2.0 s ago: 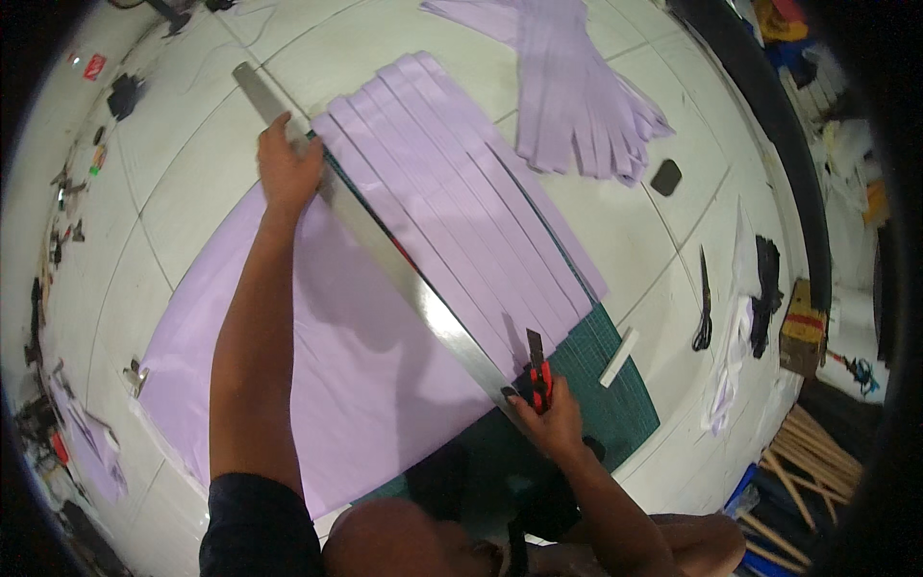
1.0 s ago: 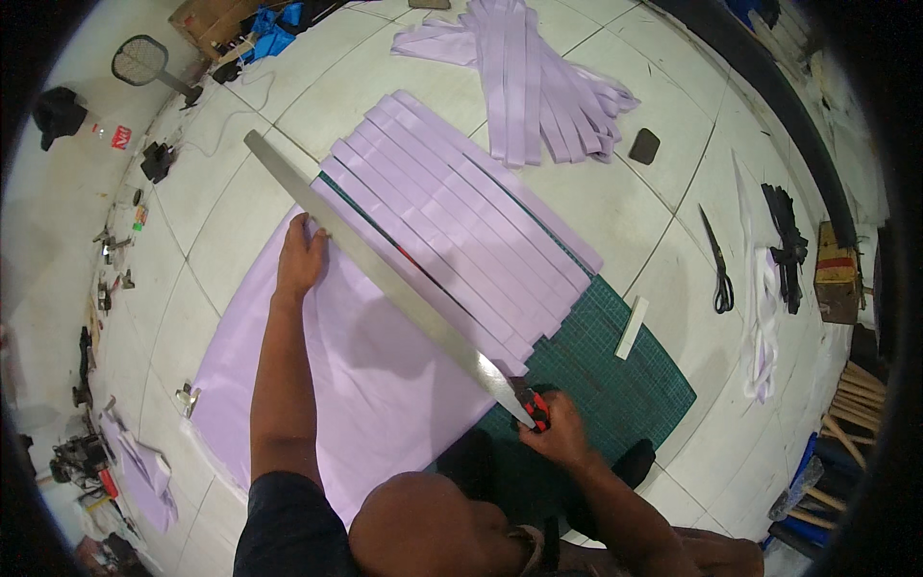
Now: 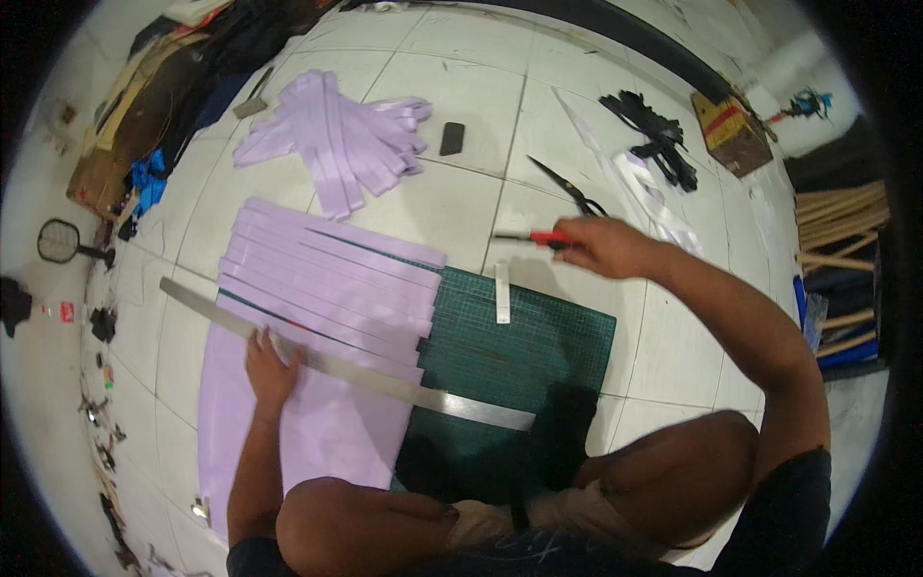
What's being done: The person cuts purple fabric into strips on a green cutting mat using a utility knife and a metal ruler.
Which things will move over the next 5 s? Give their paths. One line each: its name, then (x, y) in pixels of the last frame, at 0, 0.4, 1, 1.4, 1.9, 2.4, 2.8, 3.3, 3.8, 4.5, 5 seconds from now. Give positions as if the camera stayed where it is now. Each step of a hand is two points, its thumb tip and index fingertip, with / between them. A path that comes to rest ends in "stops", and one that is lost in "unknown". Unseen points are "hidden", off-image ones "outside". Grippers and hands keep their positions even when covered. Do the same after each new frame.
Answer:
red utility knife: (545, 238) (545, 214) (490, 162) (487, 161) (484, 156) (495, 134) (475, 163) (479, 149) (484, 144) (485, 140) (489, 137)
left hand: (299, 350)/(267, 327) (341, 387)/(302, 359) (354, 407)/(302, 374) stops
right hand: (560, 263)/(564, 245) (546, 220)/(549, 227) (491, 163)/(496, 177) (489, 152)/(496, 166) (489, 152)/(495, 167) (495, 140)/(497, 141) (488, 163)/(479, 152) (489, 162)/(477, 149) (492, 165)/(480, 151) (482, 147)/(485, 156) (487, 142)/(489, 146)

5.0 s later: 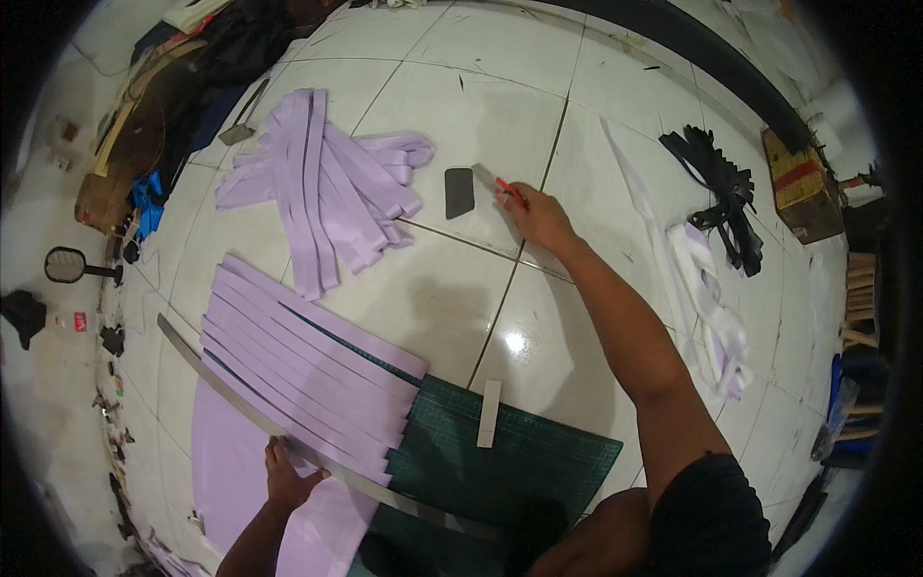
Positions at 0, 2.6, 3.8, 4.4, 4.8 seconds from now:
red utility knife: (505, 189) hidden (516, 390) (446, 415) (446, 417)
short white measuring strip: (489, 414) (489, 414) (465, 420) (412, 451) (411, 452)
left hand: (325, 478)/(276, 438) (288, 460)/(267, 437) (299, 430)/(248, 391) (299, 437)/(247, 394) (299, 437)/(246, 395)

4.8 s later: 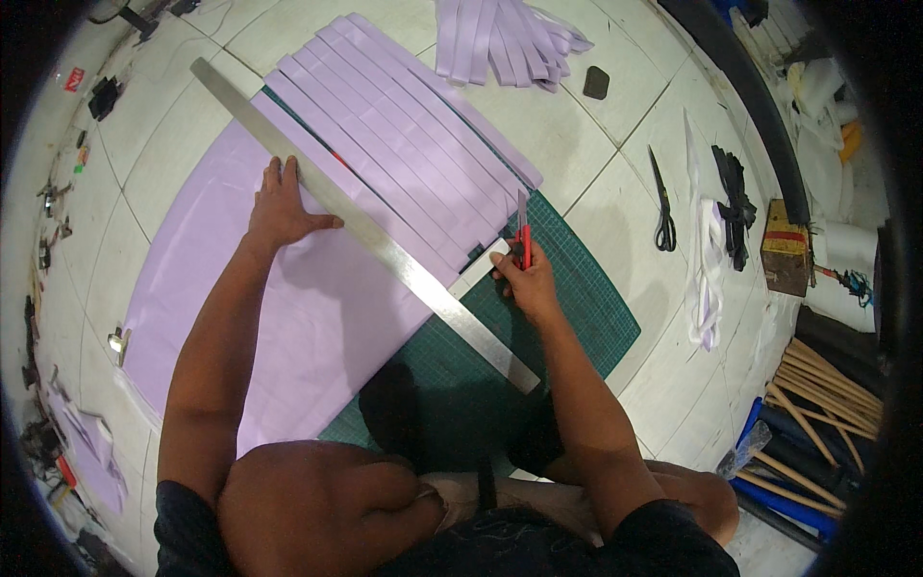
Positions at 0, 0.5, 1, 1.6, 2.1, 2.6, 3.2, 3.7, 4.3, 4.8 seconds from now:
long metal ruler: (358, 224) (354, 217) (328, 195) (305, 165) (304, 166) (306, 168) (309, 171) (326, 191) (351, 216) (356, 219)
red utility knife: (525, 244) (525, 243) (532, 197) (326, 44) (328, 53) (331, 53) (329, 54) (440, 81) (540, 244) (529, 241)
short white measuring strip: (479, 268) (480, 268) (460, 215) (272, 80) (273, 84) (274, 82) (272, 82) (357, 108) (482, 267) (477, 266)
left hand: (334, 226)/(287, 158) (328, 201)/(289, 159) (262, 141)/(246, 127) (267, 145)/(256, 129) (268, 148)/(257, 132) unknown
right hand: (493, 256)/(507, 244) (496, 255)/(511, 244) (497, 199)/(506, 201) (302, 64)/(316, 61) (304, 73)/(317, 68) (306, 72)/(318, 68) (304, 74)/(318, 70) (404, 95)/(418, 96) (507, 255)/(518, 249) (500, 251)/(509, 246)

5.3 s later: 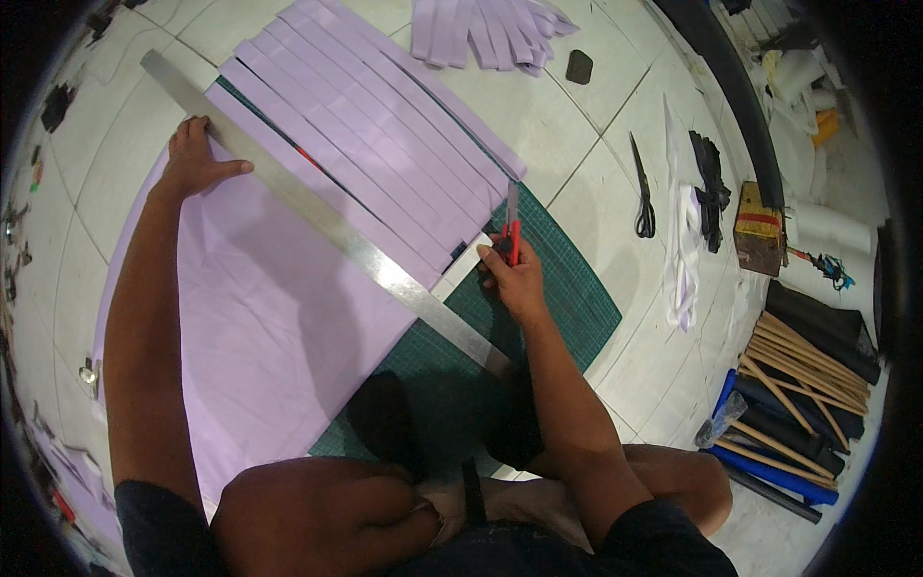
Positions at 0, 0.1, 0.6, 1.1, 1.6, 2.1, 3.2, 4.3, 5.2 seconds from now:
long metal ruler: (322, 218) (320, 218) (293, 191) stops
red utility knife: (513, 238) (511, 239) (558, 222) (395, 141) (228, 113) (223, 113) (481, 333) (226, 106) (231, 116)
short white measuring strip: (461, 267) (460, 267) (508, 250) (519, 224) stops
left hand: (242, 171)/(201, 118) (240, 170)/(199, 117) (237, 177)/(196, 126) (221, 149)/(200, 112) (229, 149)/(196, 96) (223, 151)/(213, 90) (231, 140)/(223, 88) (226, 148)/(201, 79) (224, 150)/(223, 89)
right hand: (482, 249)/(491, 241) (480, 249)/(489, 241) (530, 229)/(534, 227) (397, 165)/(402, 149) (243, 136)/(251, 125) (235, 129)/(241, 120) (492, 352)/(502, 344) (241, 130)/(250, 119) (249, 135)/(255, 126)

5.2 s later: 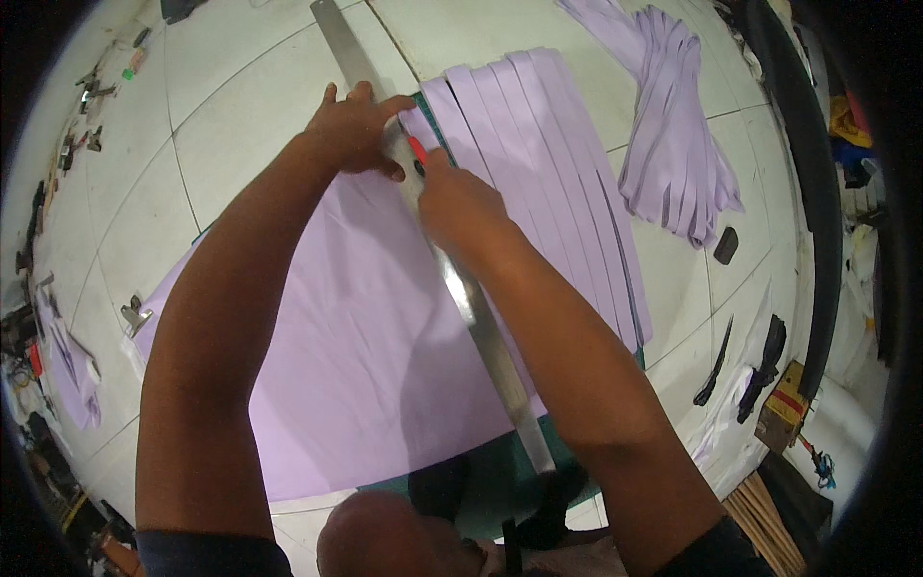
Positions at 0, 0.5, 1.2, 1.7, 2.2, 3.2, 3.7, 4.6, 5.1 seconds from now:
long metal ruler: (436, 242) (436, 242) (436, 242) (436, 242) (436, 242) (436, 242) (436, 242) (436, 242) (462, 292)
red utility knife: (418, 151) (530, 397) (576, 463) (433, 150) (408, 131) (548, 434) (591, 450) (567, 455) (560, 447)
left hand: (389, 177)/(409, 102) (380, 171)/(380, 119) (382, 167)/(403, 88) (395, 175)/(390, 76) (389, 173)/(399, 83) (378, 165)/(394, 103) (394, 158)/(389, 90) (408, 93)/(388, 83) (370, 151)/(344, 117)
right hand: (434, 190)/(440, 178) (532, 421)/(541, 414) (574, 479)/(585, 472) (442, 198)/(457, 183) (413, 168)/(433, 154) (554, 457)/(561, 451) (576, 472)/(588, 462) (555, 479)/(565, 471) (534, 464)/(560, 452)

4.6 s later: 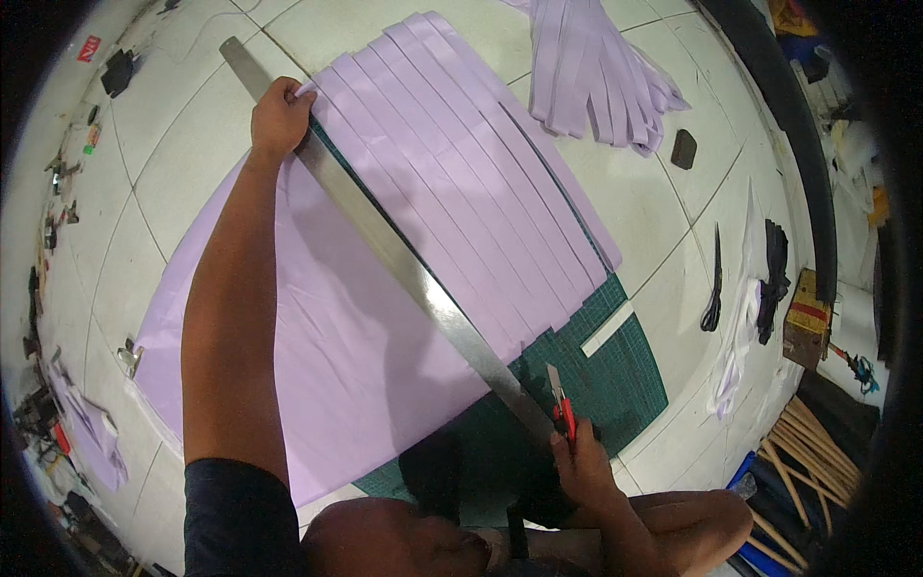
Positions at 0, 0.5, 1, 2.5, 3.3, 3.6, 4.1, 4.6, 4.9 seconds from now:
long metal ruler: (382, 239) (394, 255) (380, 223) (380, 275) (418, 284) stops
red utility knife: (564, 413) (557, 406) (521, 399) (691, 257) (685, 184) (702, 178) (688, 188) (701, 194) (717, 219)
left hand: (315, 94)/(298, 92) (292, 153)/(266, 131) (301, 160)/(280, 138) (327, 172)/(292, 149) (297, 185)/(276, 158) (295, 186)/(273, 159) (298, 186)/(276, 161) (298, 189)/(276, 163) (318, 171)/(293, 147)
right hand: (556, 442)/(567, 431) (531, 429)/(560, 412) (509, 422)/(530, 399) (687, 276)/(690, 245) (694, 191)/(690, 175) (698, 195)/(692, 179) (687, 207)/(684, 187) (699, 192)/(686, 195) (722, 200)/(707, 215)

